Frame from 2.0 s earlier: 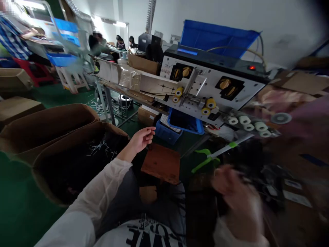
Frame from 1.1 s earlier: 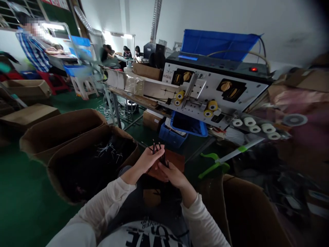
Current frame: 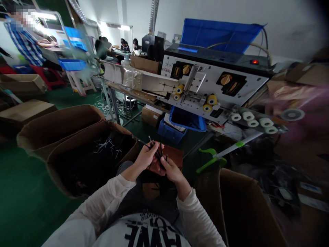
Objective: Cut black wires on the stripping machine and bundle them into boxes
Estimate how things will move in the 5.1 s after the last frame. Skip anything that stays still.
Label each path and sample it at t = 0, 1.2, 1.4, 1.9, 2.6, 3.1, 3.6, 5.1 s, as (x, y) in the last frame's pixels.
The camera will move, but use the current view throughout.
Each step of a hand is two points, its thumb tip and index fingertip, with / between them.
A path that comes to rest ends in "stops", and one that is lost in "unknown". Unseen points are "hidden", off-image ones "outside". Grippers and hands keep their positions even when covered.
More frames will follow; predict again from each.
large bundle of black wires: (158, 155) (175, 160) (159, 158) (160, 158) (129, 160) (109, 149) (108, 149) (109, 143)
right hand: (161, 157)/(156, 162) (173, 146)/(170, 143) (159, 148)/(157, 143) (157, 144)/(157, 151) (136, 126)/(136, 123) (117, 80)/(117, 78) (120, 81)/(120, 80) (120, 83)/(120, 83)

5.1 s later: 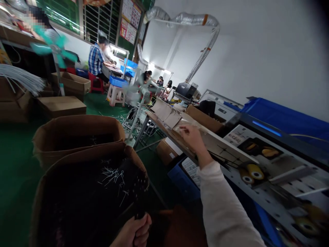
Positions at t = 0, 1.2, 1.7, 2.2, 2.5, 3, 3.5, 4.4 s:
large bundle of black wires: (140, 207) outside outside outside outside outside outside (296, 243)
small bunch of black wires: (218, 158) (218, 158) (213, 154) (227, 171) outside outside hidden hidden
left hand: (147, 214)/(149, 224) outside unknown
right hand: (180, 132)/(178, 130) (224, 197)/(221, 187) (225, 159)/(226, 161) (239, 179)/(230, 170) outside outside outside/(218, 233) outside

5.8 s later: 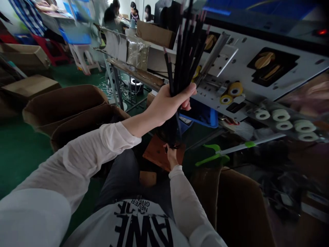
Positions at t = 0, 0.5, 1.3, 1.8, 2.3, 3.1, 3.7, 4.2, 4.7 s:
large bundle of black wires: (177, 93) (114, 112) (157, 170) (151, 156) (153, 162) (160, 160) (138, 156) (131, 151) (126, 151)
left hand: (199, 84)/(195, 95) (114, 86)/(115, 97) (163, 176)/(164, 167) (155, 164)/(156, 167) (159, 167)/(158, 169) (163, 169)/(158, 170) (145, 156)/(147, 162) (136, 155)/(140, 162) (130, 152)/(135, 158)

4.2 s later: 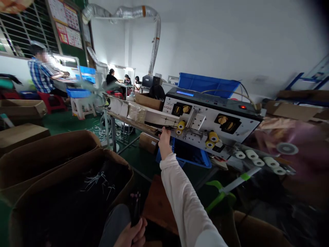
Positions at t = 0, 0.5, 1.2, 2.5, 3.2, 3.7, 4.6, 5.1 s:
large bundle of black wires: (135, 213) (128, 214) (147, 228) (145, 227) (148, 229) (149, 225) (145, 224) (135, 221)
small bunch of black wires: (157, 126) (158, 131) (159, 215) (156, 224) (157, 215) hidden hidden hidden
left hand: (142, 218)/(145, 227) (135, 215)/(139, 222) (155, 213)/(161, 216) (155, 222)/(159, 223) (156, 228)/(160, 224) (156, 228)/(160, 226) (154, 228)/(158, 231) (143, 227)/(148, 231)
right hand: (163, 127)/(161, 126) (163, 134)/(160, 130) (158, 198)/(156, 203) (153, 204)/(156, 213) (154, 197)/(153, 201) (153, 204)/(148, 192) (161, 166)/(160, 158) (166, 130)/(167, 130)

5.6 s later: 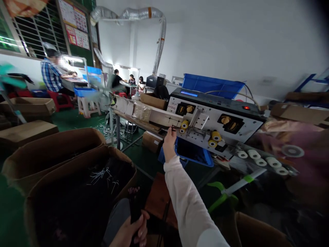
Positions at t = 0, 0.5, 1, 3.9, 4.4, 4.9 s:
large bundle of black wires: (135, 211) (142, 206) (150, 214) (152, 228) (165, 225) (177, 226)
small bunch of black wires: (162, 126) (156, 211) (157, 220) hidden hidden hidden
left hand: (143, 215)/(148, 218) (151, 201)/(151, 205) (159, 210)/(160, 214) (157, 243)/outside (171, 237)/outside (182, 239)/outside
right hand: (170, 126)/(165, 126) (153, 195)/(152, 202) (155, 200)/(156, 205) (170, 201)/(174, 192) (173, 199)/(173, 192) (180, 199)/(178, 193)

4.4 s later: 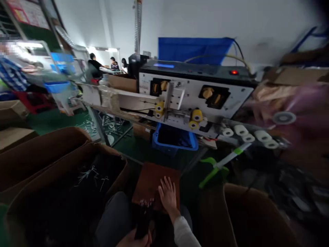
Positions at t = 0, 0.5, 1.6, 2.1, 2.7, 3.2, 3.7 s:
large bundle of black wires: (143, 221) (159, 217) (175, 213) (137, 208) (116, 206) (113, 204) (113, 205)
left hand: (147, 235)/(149, 243) (163, 229)/(162, 237) (182, 229)/(178, 235) (143, 213)/(145, 218) (120, 218)/(127, 222) (115, 212)/(123, 216) (116, 215)/(126, 215)
right hand: (159, 187)/(160, 179) (166, 186)/(165, 180) (168, 188)/(167, 183) (171, 179)/(170, 178) (137, 133)/(141, 129) (142, 118)/(144, 118) (147, 106)/(145, 109)

